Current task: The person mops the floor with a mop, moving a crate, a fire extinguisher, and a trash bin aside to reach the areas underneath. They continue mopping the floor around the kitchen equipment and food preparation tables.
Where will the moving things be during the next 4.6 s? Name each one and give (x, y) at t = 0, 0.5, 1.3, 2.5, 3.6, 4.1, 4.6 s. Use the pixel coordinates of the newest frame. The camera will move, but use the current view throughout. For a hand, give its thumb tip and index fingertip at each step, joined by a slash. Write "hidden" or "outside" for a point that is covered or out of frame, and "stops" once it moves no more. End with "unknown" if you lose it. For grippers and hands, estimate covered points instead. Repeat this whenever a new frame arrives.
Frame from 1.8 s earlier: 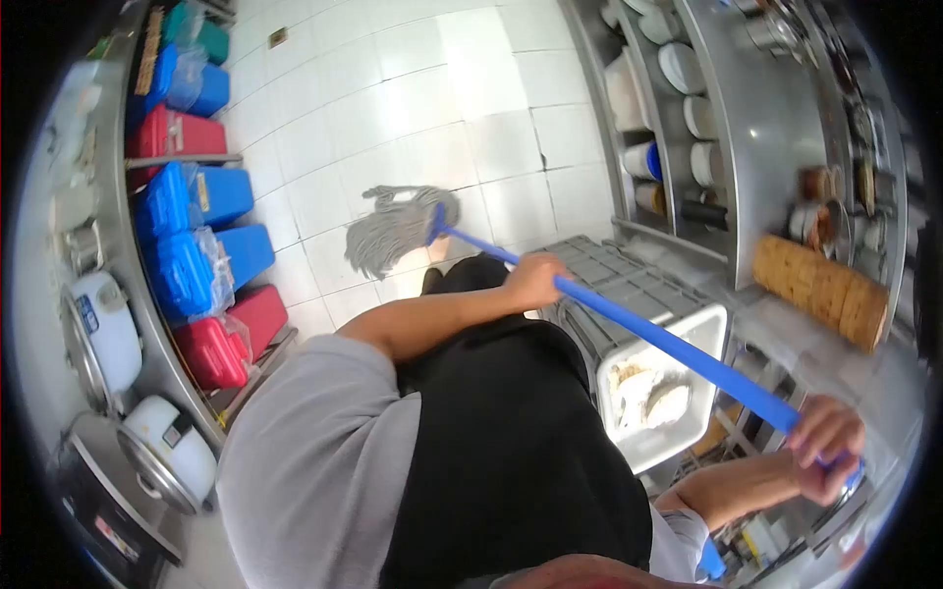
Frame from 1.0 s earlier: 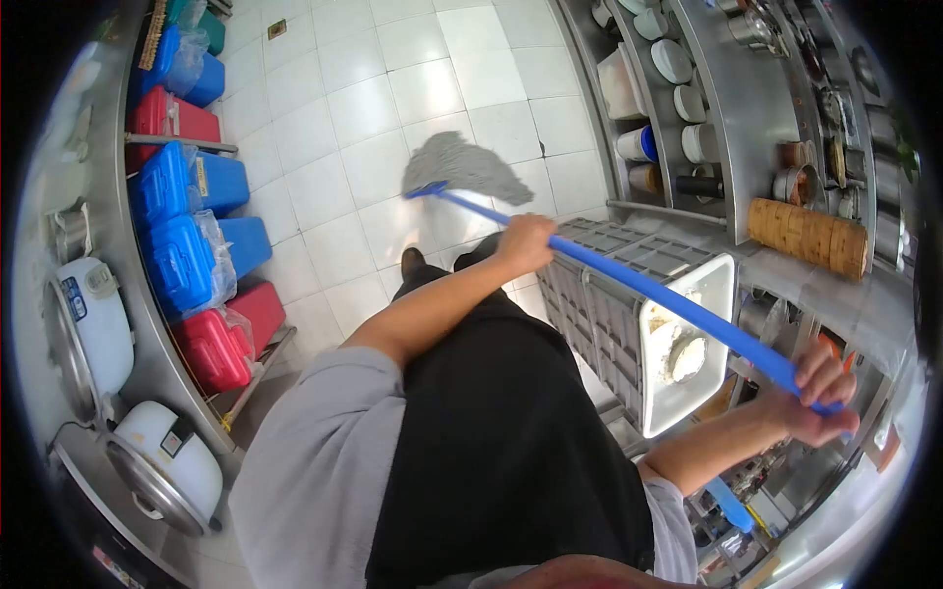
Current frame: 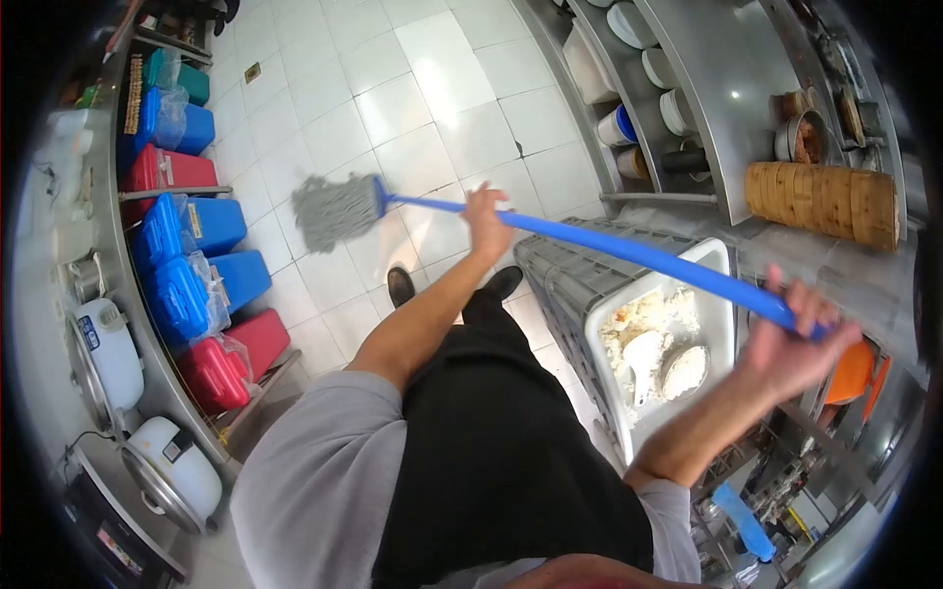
string mop with blue handle: (516, 221) (591, 144) (298, 259) (611, 174) (431, 364) (548, 295) (406, 351)
left hand: (514, 213)/(504, 198) (650, 199)/(650, 187) (321, 254)/(312, 251) (664, 216)/(662, 208) (461, 310)/(446, 317) (646, 281)/(633, 264) (512, 351)/(495, 343)
right hand: (853, 332)/(822, 326) (865, 455)/(834, 430) (387, 243)/(390, 265) (872, 434)/(843, 424) (721, 474)/(690, 477) outside/(763, 576) unknown

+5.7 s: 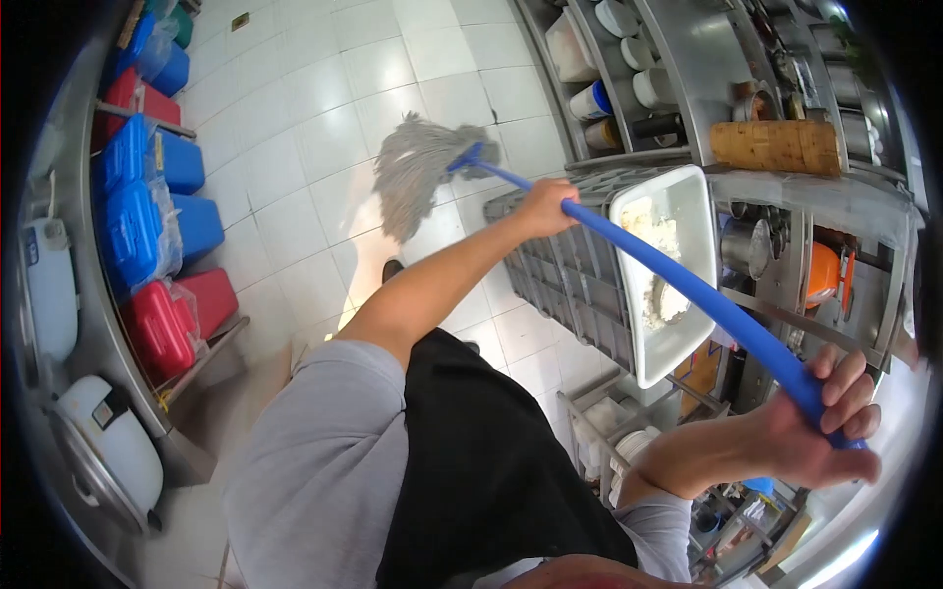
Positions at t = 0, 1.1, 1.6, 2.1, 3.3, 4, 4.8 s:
string mop with blue handle: (519, 181) (429, 229) (482, 392) (598, 399) (487, 428) (589, 389) (563, 424)
left hand: (584, 219)/(572, 208) (514, 277)/(492, 264) (427, 339)/(415, 340) (595, 386)/(590, 378) (453, 389)/(445, 389) (554, 388)/(557, 380) (555, 446)/(558, 442)
right hand: (869, 479)/(841, 439) (858, 412)/(819, 415) (606, 492)/(615, 487) (712, 551)/(711, 537) (625, 466)/(612, 469) (641, 505)/(631, 505) (639, 563)/(626, 564)

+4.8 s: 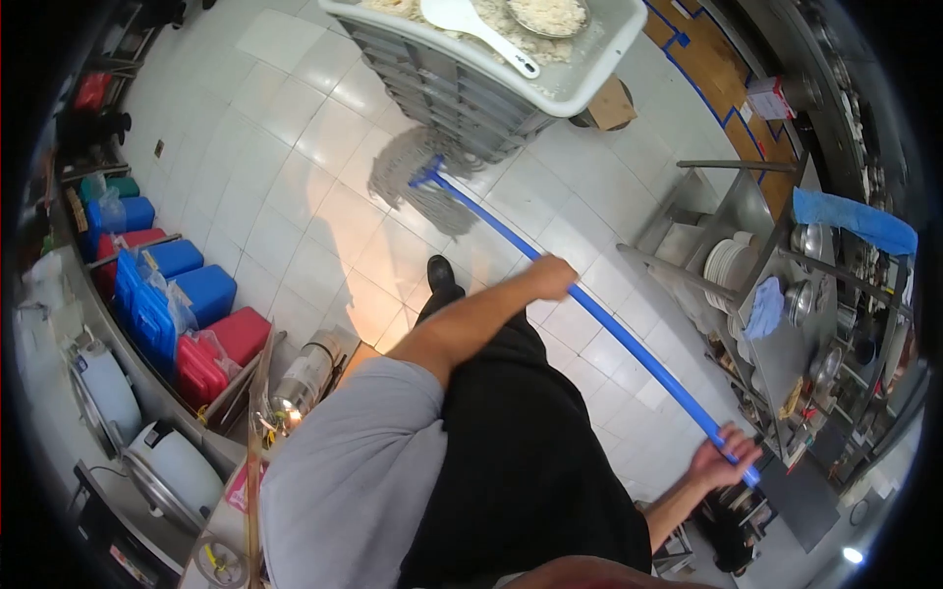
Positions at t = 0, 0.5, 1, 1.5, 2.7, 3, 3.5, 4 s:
string mop with blue handle: (523, 246) (473, 238) (656, 339) (573, 289) (616, 330) (538, 312) (505, 381) (605, 340)
left hand: (560, 291)/(565, 284) (448, 230)/(436, 201) (683, 380)/(680, 367) (606, 332)/(608, 327) (657, 357)/(653, 349) (599, 311)/(590, 307) (491, 341)/(481, 342) (641, 356)/(634, 351)
right hand: (762, 451)/(739, 459) (594, 342)/(590, 335) (799, 482)/(789, 478) (755, 458)/(739, 464) (819, 465)/(804, 469) (846, 389)/(830, 400) (735, 368)/(709, 386) (801, 487)/(783, 489)

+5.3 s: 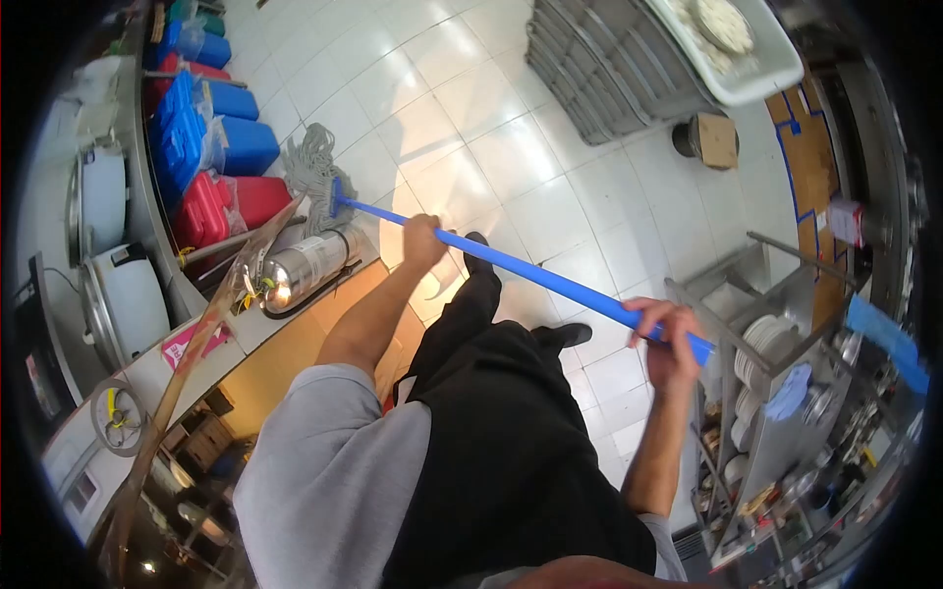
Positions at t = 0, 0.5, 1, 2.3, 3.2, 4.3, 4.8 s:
string mop with blue handle: (454, 240) (617, 322) (404, 138) outside outside (187, 38) (210, 18)
left hand: (452, 235)/(437, 234) (657, 378)/(653, 369) (493, 169)/(496, 159) (353, 289)/(353, 293) (349, 219)/(350, 218) (329, 216)/(344, 230) (294, 148)/(289, 144)
right hand: (687, 319)/(664, 336) (795, 574)/(778, 569) (713, 486)/(677, 466) unknown

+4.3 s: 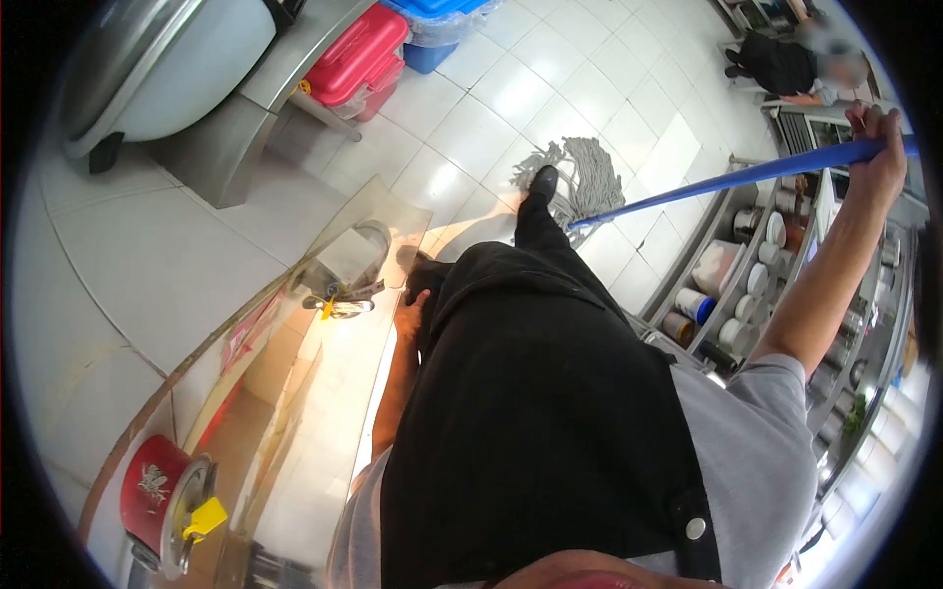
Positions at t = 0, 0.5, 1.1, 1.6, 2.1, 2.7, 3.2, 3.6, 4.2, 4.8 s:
string mop with blue handle: (685, 191) (692, 287) (623, 311) (489, 294) (511, 367) (570, 479) (583, 433) (482, 518) (455, 531) (550, 470)
left hand: (429, 292)/(411, 291) (502, 270)/(499, 243) (663, 368)/(652, 354) (447, 266)/(448, 255) (465, 315)/(476, 298) (550, 487)/(551, 481) (540, 420)/(565, 410) (473, 472)/(488, 471) (423, 536)/(425, 531) (540, 408)/(548, 407)

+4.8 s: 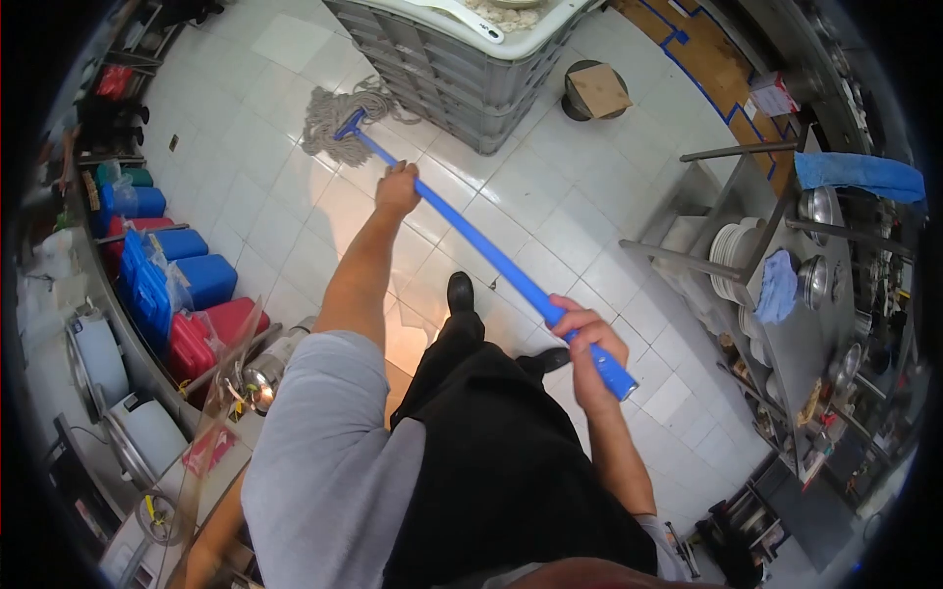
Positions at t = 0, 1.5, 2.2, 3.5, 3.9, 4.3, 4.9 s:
string mop with blue handle: (427, 193) (638, 358) (378, 190) (251, 20) (199, 37) (183, 35) (167, 63)
left hand: (415, 186)/(414, 174) (600, 327)/(599, 321) (519, 211)/(512, 198) (315, 247)/(319, 252) (334, 314)/(336, 318) (347, 317)/(351, 321) (348, 319)/(353, 323)
right hand: (581, 336)/(571, 343) (786, 483)/(770, 465) unknown

